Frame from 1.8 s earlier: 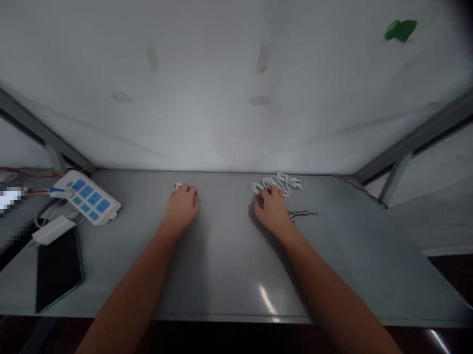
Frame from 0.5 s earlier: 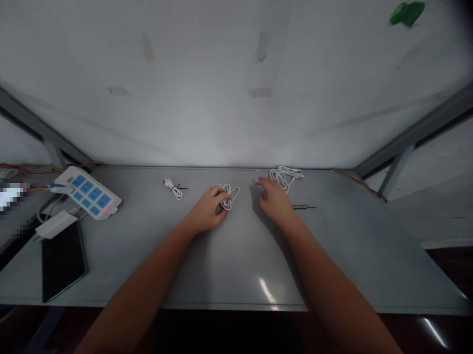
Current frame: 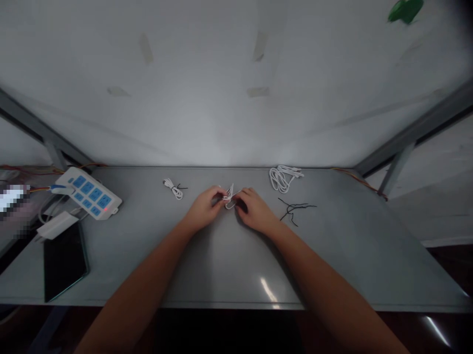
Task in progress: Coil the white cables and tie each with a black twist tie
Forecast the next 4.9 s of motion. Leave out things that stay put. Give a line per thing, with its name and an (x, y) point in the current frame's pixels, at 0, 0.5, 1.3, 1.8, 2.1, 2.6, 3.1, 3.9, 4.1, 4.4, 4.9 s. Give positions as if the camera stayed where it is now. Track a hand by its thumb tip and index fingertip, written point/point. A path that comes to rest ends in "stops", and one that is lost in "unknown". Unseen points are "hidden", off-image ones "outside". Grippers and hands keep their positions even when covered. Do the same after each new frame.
white cable: (229, 198) (224, 195) (236, 176) (237, 182) (237, 182) (228, 182) (235, 190) (233, 184) (233, 185) (235, 188) (230, 195)
left hand: (227, 200)/(228, 197) (215, 184)/(211, 186) (191, 177)/(192, 179) (165, 169)/(170, 166) (194, 178)/(197, 173) (209, 205)/(228, 190) (218, 193)/(220, 189) (174, 171)/(169, 172) (183, 173)/(180, 175) (216, 192)/(215, 191) (220, 194)/(221, 193)
right hand: (239, 206)/(233, 203) (237, 208)/(238, 207) (295, 171)/(296, 175) (325, 174)/(330, 175) (293, 168)/(288, 172) (248, 194)/(242, 192) (257, 181)/(258, 188) (297, 169)/(293, 176) (296, 170)/(293, 175) (256, 188)/(256, 186) (251, 193)/(253, 192)

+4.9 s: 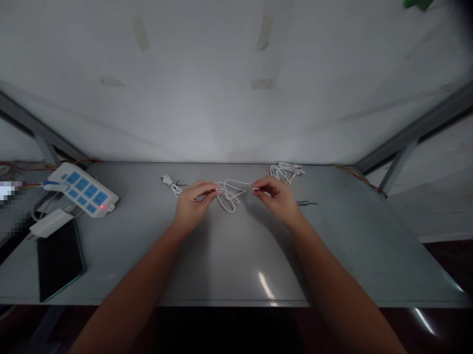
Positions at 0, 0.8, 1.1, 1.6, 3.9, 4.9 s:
left hand: (220, 191)/(221, 190) (213, 200)/(226, 197) (206, 209)/(226, 199) (222, 203)/(221, 200) (239, 213)/(234, 197) (233, 202)/(236, 191)
right hand: (252, 191)/(253, 189) (271, 175)/(274, 180) (271, 176)/(274, 181) (266, 182)/(268, 185) (227, 209)/(234, 194) (240, 192)/(243, 190)

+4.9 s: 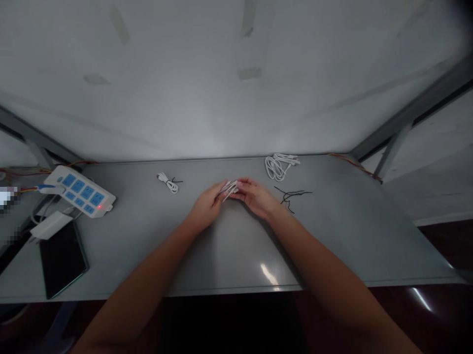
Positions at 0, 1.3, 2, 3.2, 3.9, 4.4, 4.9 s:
bunch of black twist ties: (286, 198) (286, 198) (286, 198) (298, 191) (298, 193) (295, 191) (293, 193)
left hand: (229, 195)/(232, 184) (235, 202)/(235, 197) (225, 198)/(226, 199) stops
right hand: (235, 185)/(238, 183) (236, 179)/(237, 187) (294, 196)/(293, 196) (301, 180)/(301, 181) (304, 193)/(308, 195) (299, 198)/(303, 201) unknown

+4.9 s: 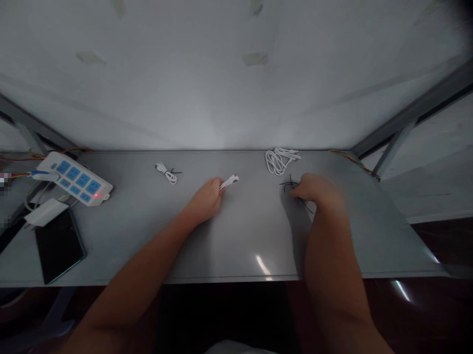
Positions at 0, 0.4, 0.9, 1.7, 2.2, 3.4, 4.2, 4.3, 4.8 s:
black twist tie: hidden (300, 188) (314, 155) (221, 172) (220, 177) (222, 183) (229, 181) (228, 182) (232, 179)
left hand: (224, 189)/(224, 189) (224, 189)/(224, 190) (224, 188)/(223, 192) (224, 179)/(223, 178) (225, 175)/(222, 180) (216, 188)/(226, 183) (224, 182)/(220, 179) (226, 184)/(223, 176) (221, 190)/(229, 192)

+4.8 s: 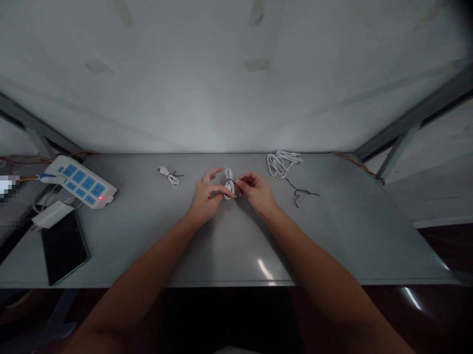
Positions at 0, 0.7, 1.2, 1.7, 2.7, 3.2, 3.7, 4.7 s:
coiled white cable with black tie: (169, 176) (169, 176) (169, 176) (169, 176) (169, 176) (156, 177) stops
left hand: (222, 193)/(231, 195) (230, 191)/(234, 186) (223, 194)/(232, 178) (225, 187)/(224, 170) (214, 187)/(212, 174) (201, 181)/(193, 171) (214, 185)/(212, 173) unknown
right hand: (234, 180)/(239, 181) (229, 186)/(235, 186) (240, 180)/(238, 175) (242, 186)/(244, 172) unknown

